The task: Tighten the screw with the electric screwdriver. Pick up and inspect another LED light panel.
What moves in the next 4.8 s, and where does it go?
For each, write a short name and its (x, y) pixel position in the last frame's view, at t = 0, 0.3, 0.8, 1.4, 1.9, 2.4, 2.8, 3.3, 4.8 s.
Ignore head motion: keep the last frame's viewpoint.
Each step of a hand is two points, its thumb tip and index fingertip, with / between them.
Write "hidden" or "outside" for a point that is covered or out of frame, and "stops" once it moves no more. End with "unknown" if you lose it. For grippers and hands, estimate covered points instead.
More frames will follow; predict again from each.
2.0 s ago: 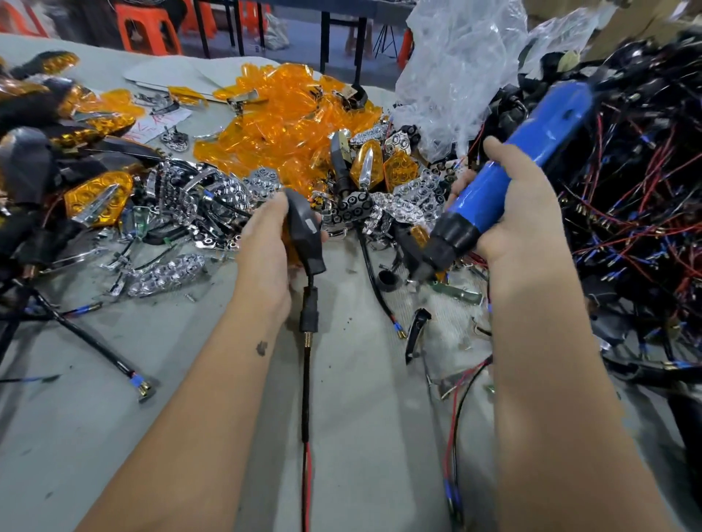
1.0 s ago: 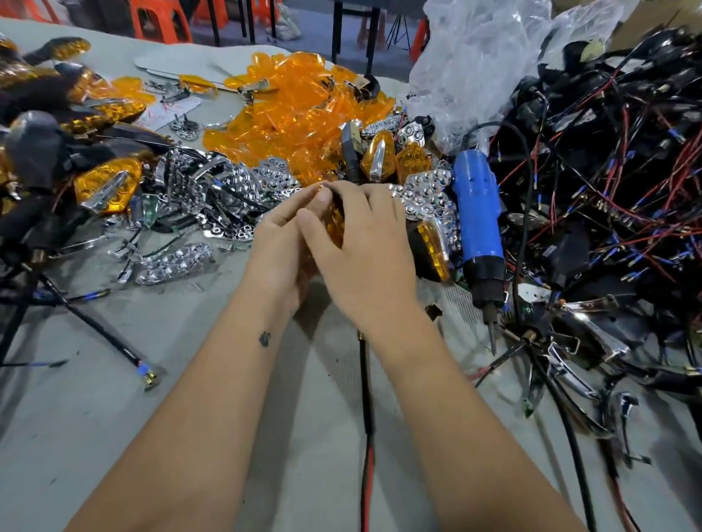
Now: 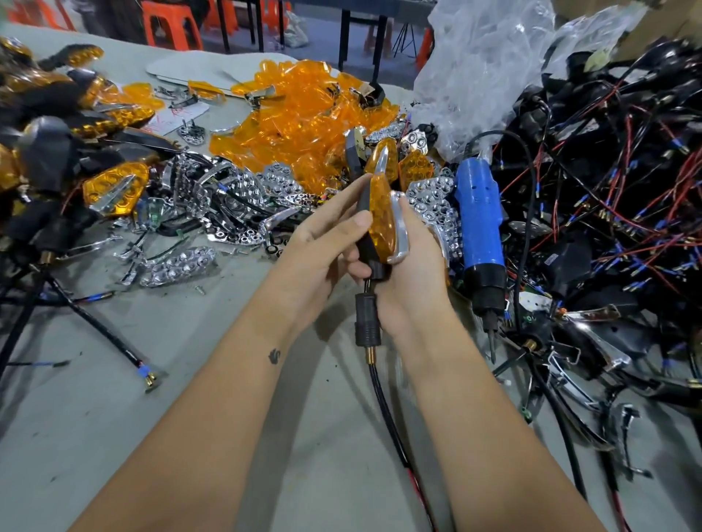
assembled turn signal with orange lens: (380, 228) (372, 233) (335, 214) (337, 172) (60, 97) hidden hidden hidden hidden
left hand: (373, 219)/(374, 183) (375, 240)/(383, 208) (316, 196)/(343, 203) (311, 195)/(339, 211) (23, 93)/(45, 103) (224, 201)/(262, 194) (418, 266)/(439, 250) (444, 288)/(461, 294) (434, 277)/(462, 288)
right hand: (389, 197)/(353, 211) (372, 211)/(355, 220) (344, 223)/(326, 220) (319, 177)/(325, 179) (125, 174)/(112, 177) (259, 228)/(235, 231) (462, 210)/(445, 210) (540, 263)/(573, 250) (583, 167)/(612, 154)

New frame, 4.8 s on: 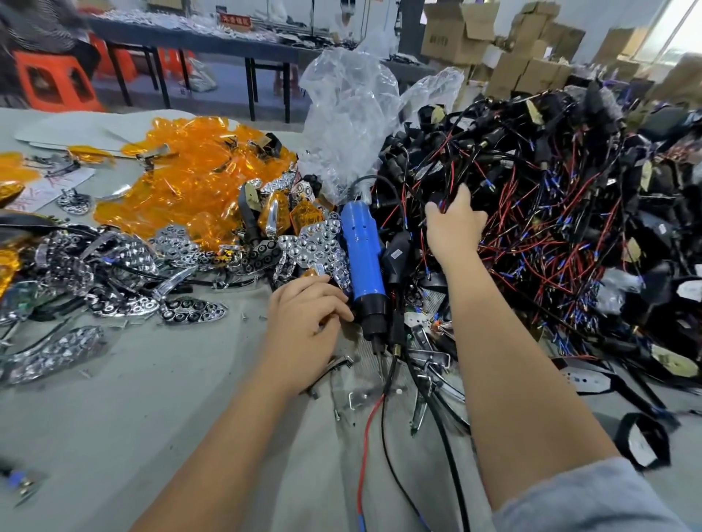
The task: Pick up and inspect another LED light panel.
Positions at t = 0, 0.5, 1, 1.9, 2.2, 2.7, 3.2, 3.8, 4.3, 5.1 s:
black lamp housing with white LED board and cable: hidden hidden hidden hidden (382, 205) (376, 244) (309, 188) (203, 255) (208, 264) (234, 276)
left hand: (329, 313)/(352, 320) (323, 310)/(350, 314) (323, 308)/(351, 314) (312, 300)/(338, 299) (251, 268)/(291, 264) (297, 282)/(319, 275) (263, 289)/(275, 273) (173, 272)/(208, 277) (202, 271)/(221, 273) (230, 278)/(242, 288)
right hand: (435, 202)/(456, 188) (426, 269)/(429, 283) (433, 203)/(436, 185) (376, 256)/(372, 250) (318, 305)/(325, 313) (273, 369)/(273, 380) (309, 260)/(307, 269) (207, 281)/(218, 270) (234, 273)/(232, 259) (226, 287)/(235, 283)

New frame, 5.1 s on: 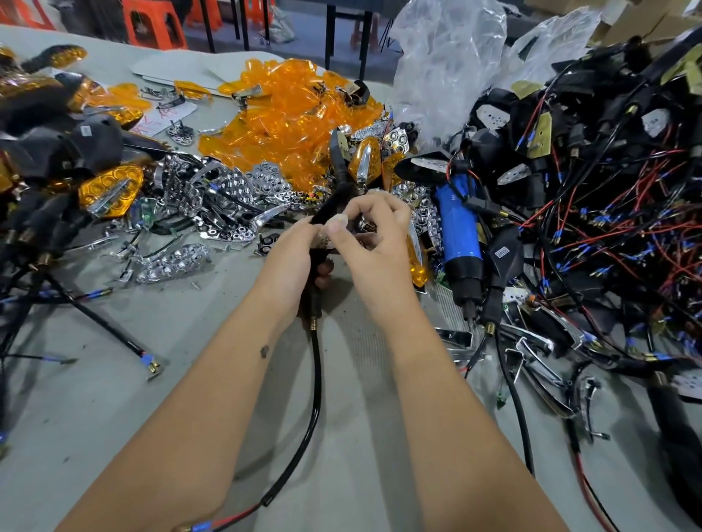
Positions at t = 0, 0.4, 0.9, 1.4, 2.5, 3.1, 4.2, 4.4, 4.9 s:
black lamp housing with white LED board and cable: (332, 214) (339, 215) (357, 222) (349, 228) (307, 223) (249, 203) (278, 205) (283, 206) (298, 212)
chrome LED reflector panel: hidden hidden hidden hidden hidden (295, 247) (310, 253) (316, 240) (336, 202)
left hand: (326, 217)/(335, 229) (317, 216)/(350, 201) (345, 241)/(366, 207) (338, 239)/(360, 225) (302, 207)/(316, 216) (239, 186)/(263, 188) (267, 192)/(288, 198) (287, 194)/(300, 203) (303, 205)/(311, 206)
right hand: (326, 224)/(337, 220) (349, 212)/(356, 209) (377, 204)/(373, 202) (362, 210)/(361, 211) (344, 227)/(336, 228) (323, 230)/(323, 193) (303, 255)/(307, 237) (314, 246)/(318, 246) (360, 203)/(351, 211)

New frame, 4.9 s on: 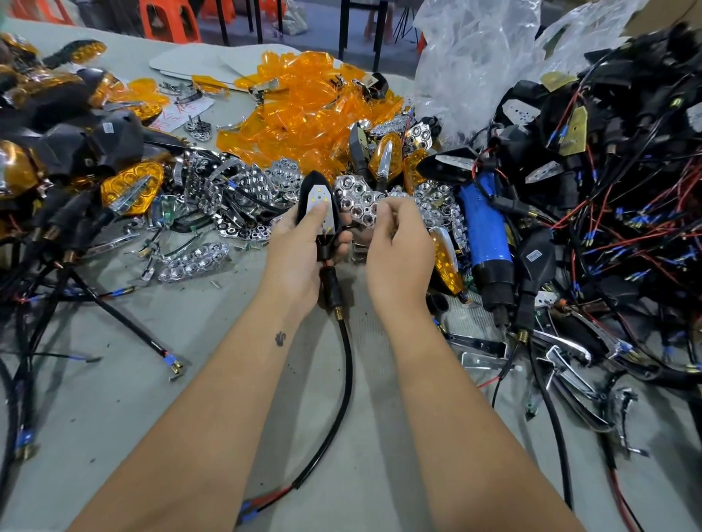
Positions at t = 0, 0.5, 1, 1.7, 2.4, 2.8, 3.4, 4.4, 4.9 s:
black lamp housing with white LED board and cable: (318, 211) (325, 213) (334, 217) (350, 227) (354, 221) (365, 228) (351, 226) (299, 197) (306, 202)
chrome LED reflector panel: (358, 201) (370, 199) (390, 185) (362, 221) (360, 206) (372, 219) (355, 214) (287, 191) (298, 196)
left hand: (324, 203)/(332, 204) (325, 208)/(336, 207) (319, 211)/(356, 210) (334, 209)/(372, 207) (370, 230)/(373, 192) (383, 238)/(384, 205) (362, 226)/(369, 207) (304, 191)/(285, 197) (314, 201)/(272, 199)
right hand: (382, 201)/(373, 210) (383, 213)/(377, 191) (391, 183)/(399, 177) (369, 197)/(369, 172) (359, 194)/(373, 176) (391, 185)/(364, 199) (372, 195)/(358, 186) (395, 229)/(387, 240) (394, 236)/(398, 234)

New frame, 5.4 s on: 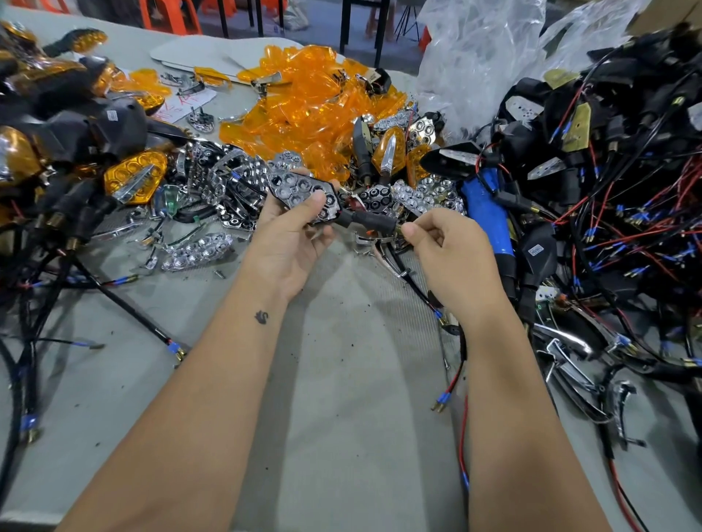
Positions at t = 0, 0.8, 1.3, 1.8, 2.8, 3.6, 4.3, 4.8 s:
black lamp housing with white LED board and cable: (310, 199) (326, 208) (315, 206) (334, 202) (342, 207) (345, 210) (350, 213) (332, 212)
chrome LED reflector panel: (303, 193) (320, 203) (308, 201) (328, 197) (335, 203) (339, 206) (344, 210) (326, 208)
left hand: (326, 199)/(304, 183) (344, 200)/(343, 190) (314, 189)/(327, 180) (316, 178)/(335, 169) (337, 197)/(333, 178) (309, 172)/(336, 189) (329, 185)/(346, 179) (310, 183)/(324, 193)
right hand: (406, 223)/(407, 241) (371, 239)/(373, 222) (384, 228)/(374, 229) (396, 227)/(384, 235) (402, 224)/(392, 231) (405, 227)/(394, 236) (408, 225)/(397, 230) (380, 232)/(374, 241)

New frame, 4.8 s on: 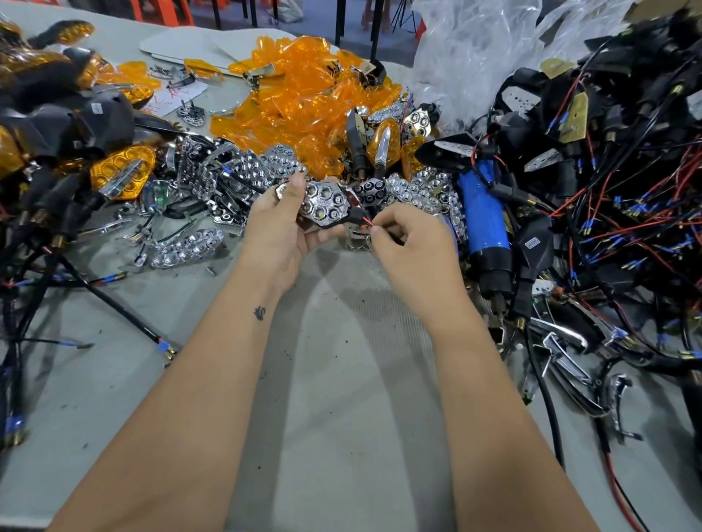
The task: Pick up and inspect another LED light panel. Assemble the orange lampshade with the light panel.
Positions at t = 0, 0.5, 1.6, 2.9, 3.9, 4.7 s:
black lamp housing with white LED board and cable: (325, 206) (331, 208) (331, 201) (312, 215) (319, 227) (279, 208)
left hand: (302, 176)/(317, 187) (323, 189)/(324, 187) (326, 198)/(324, 159) (310, 197)/(304, 172) (311, 198)/(311, 186) (266, 205)/(270, 165)
right hand: (374, 226)/(368, 235) (381, 245)/(382, 230) (377, 222)/(369, 234) (320, 261)/(336, 274) (340, 235)/(331, 237) (309, 172)/(305, 145)

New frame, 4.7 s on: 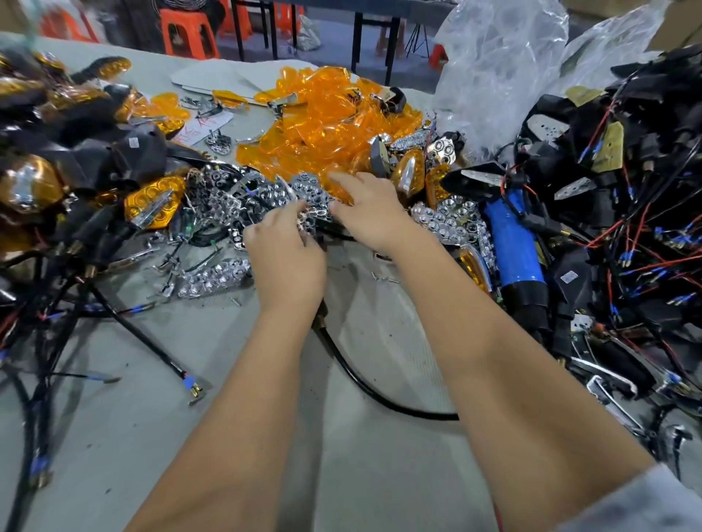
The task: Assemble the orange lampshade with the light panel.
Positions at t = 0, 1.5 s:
orange lampshade: (338, 186) (377, 253)
left hand: (292, 235)/(296, 195) (382, 256)/(390, 245)
right hand: (334, 201)/(330, 174) (554, 321)/(569, 322)

